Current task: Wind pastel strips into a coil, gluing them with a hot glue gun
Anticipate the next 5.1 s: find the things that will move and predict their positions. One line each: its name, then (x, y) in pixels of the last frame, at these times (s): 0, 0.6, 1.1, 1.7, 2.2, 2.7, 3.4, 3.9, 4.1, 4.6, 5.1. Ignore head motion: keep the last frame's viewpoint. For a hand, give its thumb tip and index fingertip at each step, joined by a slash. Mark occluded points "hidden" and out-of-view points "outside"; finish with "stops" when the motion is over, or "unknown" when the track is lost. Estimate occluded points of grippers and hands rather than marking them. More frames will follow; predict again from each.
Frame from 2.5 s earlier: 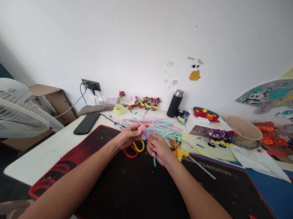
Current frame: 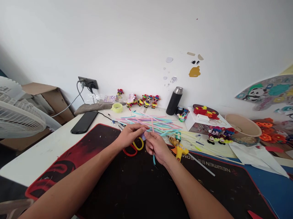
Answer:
pink and purple pipe-cleaner coil: (144, 134) (143, 129) (145, 130) (148, 133) (144, 129) (144, 129) (143, 131) (145, 128) stops
left hand: (147, 129)/(150, 130) (143, 123)/(146, 123) (146, 125)/(148, 125) (150, 128)/(150, 128) (144, 123)/(146, 123) (145, 124)/(147, 125) (145, 124)/(143, 126) (147, 129)/(149, 125) (148, 134)/(150, 125) (146, 131)/(147, 125) (147, 132)/(147, 126)
right hand: (145, 131)/(148, 140) (145, 131)/(145, 139) (144, 133)/(146, 138) (140, 134)/(145, 138) (143, 133)/(144, 140) (144, 133)/(142, 139) (146, 132)/(146, 136) (147, 132)/(147, 137) stops

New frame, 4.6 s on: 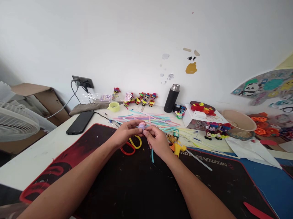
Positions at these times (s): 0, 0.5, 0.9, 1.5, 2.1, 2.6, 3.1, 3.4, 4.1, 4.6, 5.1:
left hand: (144, 130)/(145, 123) (144, 130)/(144, 124) (145, 132)/(144, 124) (146, 135)/(144, 126) (145, 134)/(143, 128) (144, 134)/(144, 128) (144, 137)/(144, 129) (145, 135)/(145, 127) (144, 133)/(143, 128) (144, 131)/(143, 124) (147, 131)/(145, 124)

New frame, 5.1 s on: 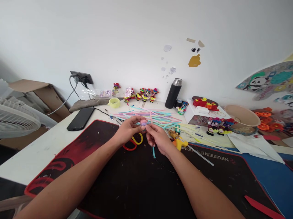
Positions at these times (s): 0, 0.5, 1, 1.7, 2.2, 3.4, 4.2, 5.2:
pink and purple pipe-cleaner coil: (143, 123) (145, 123) (148, 123) (148, 123) (149, 121) (148, 123) (148, 123) (143, 121)
left hand: (148, 127)/(146, 120) (148, 127)/(147, 118) (148, 129)/(148, 116) (145, 127)/(145, 127) (145, 127)/(145, 126) (142, 128)/(142, 129) (145, 128)/(144, 131) (144, 123)/(144, 116)
right hand: (145, 125)/(145, 129) (147, 124)/(149, 132) (150, 122)/(155, 131) (149, 121)/(154, 131) (149, 121)/(150, 129) (145, 125)/(151, 133) (145, 124)/(150, 132) (146, 123)/(148, 134)

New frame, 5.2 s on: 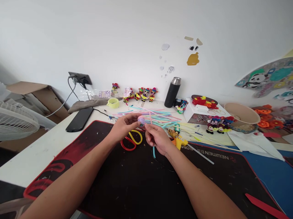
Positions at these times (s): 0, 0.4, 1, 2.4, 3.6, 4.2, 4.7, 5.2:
left hand: (143, 122)/(143, 116) (143, 124)/(144, 118) (144, 123)/(145, 119) (147, 126)/(148, 120) (147, 128)/(143, 123) (142, 122)/(143, 118) (141, 121)/(140, 118) (142, 123)/(140, 121)

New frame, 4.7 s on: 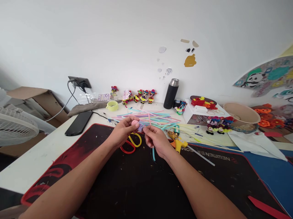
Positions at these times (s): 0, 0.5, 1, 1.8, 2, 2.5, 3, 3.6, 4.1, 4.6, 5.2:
left hand: (140, 124)/(139, 121) (141, 125)/(139, 123) (141, 128)/(139, 126) (141, 129)/(139, 127) (143, 131)/(140, 127) (142, 126)/(139, 125) (141, 125)/(140, 124) (142, 127)/(140, 125) (142, 127)/(140, 125) (143, 127)/(140, 124) (143, 128)/(140, 122)
right hand: (142, 127)/(145, 132) (142, 128)/(144, 134) (141, 131)/(145, 136) (140, 132)/(143, 137) (140, 132)/(144, 137) (141, 129)/(145, 134) stops

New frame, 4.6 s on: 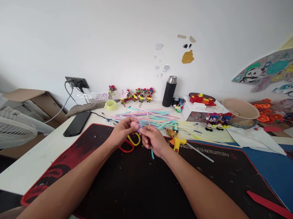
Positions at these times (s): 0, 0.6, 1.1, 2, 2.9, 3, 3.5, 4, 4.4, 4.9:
left hand: (141, 126)/(138, 123) (141, 127)/(138, 121) (141, 126)/(138, 122) (140, 127)/(141, 121) (138, 123)/(140, 121) (138, 124)/(140, 121) (139, 123)/(140, 123) (138, 124)/(141, 121) (140, 125)/(139, 121) (142, 133)/(144, 119)
right hand: (139, 128)/(143, 134) (140, 128)/(142, 134) (138, 126)/(140, 131) (139, 127)/(139, 133) (138, 128)/(138, 133) (138, 128)/(138, 134) (139, 127)/(139, 134) (139, 127)/(140, 135) (141, 124)/(143, 135) (143, 122)/(145, 133)

